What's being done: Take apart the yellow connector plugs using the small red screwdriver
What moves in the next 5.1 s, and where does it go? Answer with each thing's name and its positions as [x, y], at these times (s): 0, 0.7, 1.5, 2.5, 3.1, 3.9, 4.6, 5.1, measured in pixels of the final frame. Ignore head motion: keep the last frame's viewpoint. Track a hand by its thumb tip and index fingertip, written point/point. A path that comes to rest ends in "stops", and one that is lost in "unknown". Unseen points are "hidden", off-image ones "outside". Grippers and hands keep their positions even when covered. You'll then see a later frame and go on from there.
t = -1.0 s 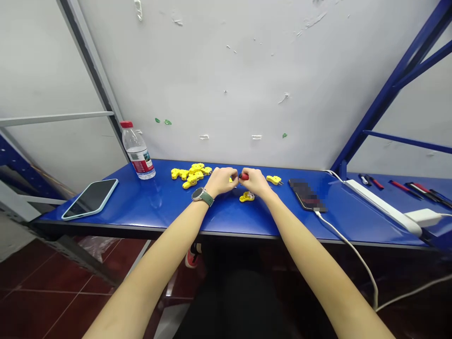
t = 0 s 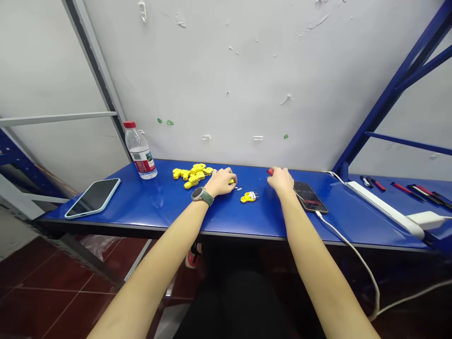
small red screwdriver: [270, 171] [269, 176] [259, 171] [250, 174] [243, 176] [242, 178] [242, 181] [247, 177]
opened yellow plug shell: [249, 197] [249, 194] [245, 173] hidden hidden hidden hidden hidden
white plug insert with metal prongs: [254, 196] [255, 195] [246, 168] hidden hidden hidden hidden hidden
left hand: [234, 183]/[235, 185] [255, 200]/[254, 194] [248, 173]/[245, 169] [245, 175]/[245, 178] [239, 177]/[240, 181] [240, 178]/[240, 182] [239, 184]/[237, 186] [238, 182]/[238, 184]
right hand: [267, 178]/[268, 174] [266, 180]/[267, 176] [243, 175]/[243, 167] [245, 175]/[240, 173] [244, 177]/[235, 175] [238, 180]/[234, 177] [240, 185]/[236, 183] [245, 179]/[238, 177]

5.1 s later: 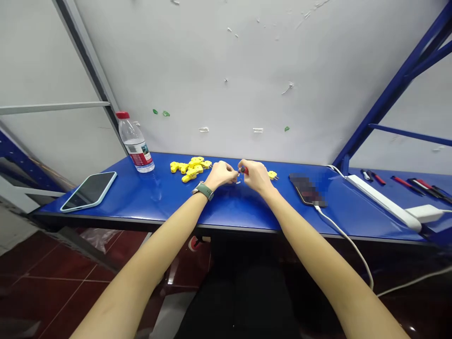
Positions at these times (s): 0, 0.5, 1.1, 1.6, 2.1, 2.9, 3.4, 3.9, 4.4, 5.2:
small red screwdriver: [246, 170] [252, 169] [253, 172] [254, 169] [254, 175] [251, 176] [246, 178] [253, 169] [255, 167] [251, 171]
left hand: [237, 175]/[237, 178] [234, 176]/[234, 178] [237, 187]/[236, 183] [238, 177]/[237, 180] [238, 177]/[235, 181] [232, 180]/[229, 183] [235, 174]/[231, 180] [239, 173]/[239, 171] [243, 171]/[242, 169] [240, 178]/[238, 178]
right hand: [244, 173]/[237, 171] [247, 171]/[242, 169] [246, 175]/[241, 176] [242, 173]/[242, 172] [250, 179]/[248, 180] [248, 180]/[243, 182] [241, 183]/[241, 184] [242, 171]/[240, 170] [241, 170]/[243, 165] [248, 176]/[245, 173]

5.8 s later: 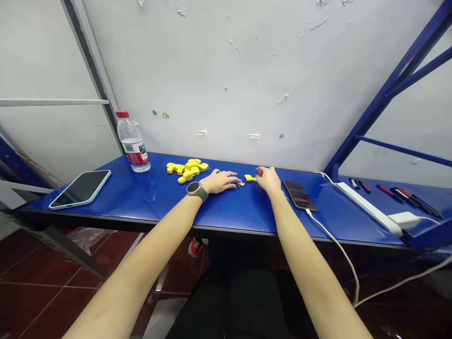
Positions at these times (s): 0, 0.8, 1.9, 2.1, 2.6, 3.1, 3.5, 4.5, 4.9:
small red screwdriver: [260, 172] [261, 166] [250, 167] [247, 166] [248, 166] [245, 169] [248, 166] [245, 165] [252, 163]
yellow connector plug: hidden [251, 164] [238, 191] [238, 191] [243, 194] [243, 194] [243, 193] [241, 191] [239, 190]
left hand: [236, 186]/[241, 183] [227, 163]/[226, 169] [239, 198]/[237, 190] [239, 199]/[236, 191] [244, 202]/[241, 195] [242, 201]/[240, 194] [243, 201]/[240, 194] [241, 198]/[237, 191] [240, 196]/[237, 190]
right hand: [259, 176]/[256, 171] [248, 168]/[252, 165] [254, 156]/[254, 155] [248, 164]/[245, 153] [250, 157]/[247, 161] [255, 153]/[238, 165] [254, 153]/[246, 166] [251, 155]/[247, 160] [253, 153]/[250, 160]

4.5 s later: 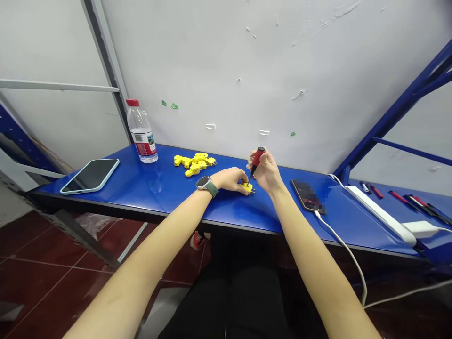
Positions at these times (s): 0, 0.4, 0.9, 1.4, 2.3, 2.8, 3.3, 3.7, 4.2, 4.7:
small red screwdriver: [256, 161] [264, 159] [258, 157] [260, 156] [274, 154] [262, 164] [262, 161] [263, 163] [258, 175] [269, 156]
yellow connector plug: [247, 187] [245, 186] [246, 186] [245, 187] [243, 186] [244, 181] [246, 161] [247, 166] [243, 186] [249, 189]
left hand: [248, 195]/[244, 187] [246, 193]/[243, 186] [247, 194]/[242, 187] [246, 193]/[242, 186] [241, 178]/[241, 179] [246, 187]/[246, 181] [249, 166]/[248, 160] [233, 163]/[229, 160] [236, 172]/[244, 175] [248, 194]/[249, 187]
right hand: [263, 150]/[258, 155] [265, 148]/[261, 156] [268, 144]/[257, 151] [266, 144]/[258, 149] [288, 141]/[274, 148] [250, 158]/[265, 169] [244, 166]/[256, 163] [247, 167]/[254, 163] [246, 190]/[247, 179] [270, 148]/[267, 153]

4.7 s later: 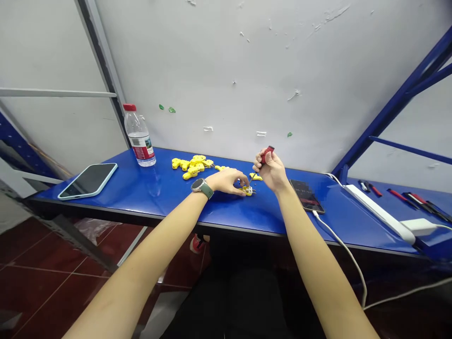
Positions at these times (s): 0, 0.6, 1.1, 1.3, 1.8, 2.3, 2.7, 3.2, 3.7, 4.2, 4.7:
small red screwdriver: [265, 157] [256, 163] [252, 163] [258, 161] [258, 164] [254, 163] [256, 160] [258, 160] [258, 161] [264, 157] [267, 155]
right hand: [266, 150]/[263, 155] [256, 159]/[250, 160] [260, 151]/[245, 154] [266, 148]/[254, 157] [270, 148]/[250, 158] [259, 152]/[249, 159] [258, 150]/[256, 159] [263, 147]/[256, 158] [264, 146]/[256, 158] [274, 143]/[258, 150] [273, 146]/[264, 154]

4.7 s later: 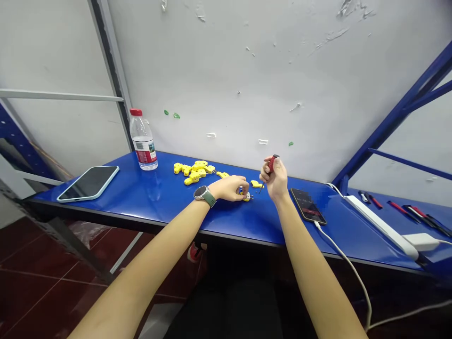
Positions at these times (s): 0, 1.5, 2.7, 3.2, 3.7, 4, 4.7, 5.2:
small red screwdriver: [270, 164] [257, 167] [253, 169] [256, 169] [257, 169] [255, 172] [258, 171] [261, 168]
left hand: [245, 198]/[244, 197] [237, 200]/[235, 194] [243, 205]/[242, 200] [245, 206]/[243, 201] [245, 206]/[243, 200] [245, 206]/[243, 200] [244, 206]/[242, 201] [245, 199]/[244, 197]
right hand: [277, 155]/[267, 163] [261, 161]/[254, 168] [258, 162]/[250, 169] [263, 154]/[256, 169] [257, 161]/[256, 170] [254, 162]/[249, 166] [266, 156]/[251, 168] [268, 158]/[259, 170]

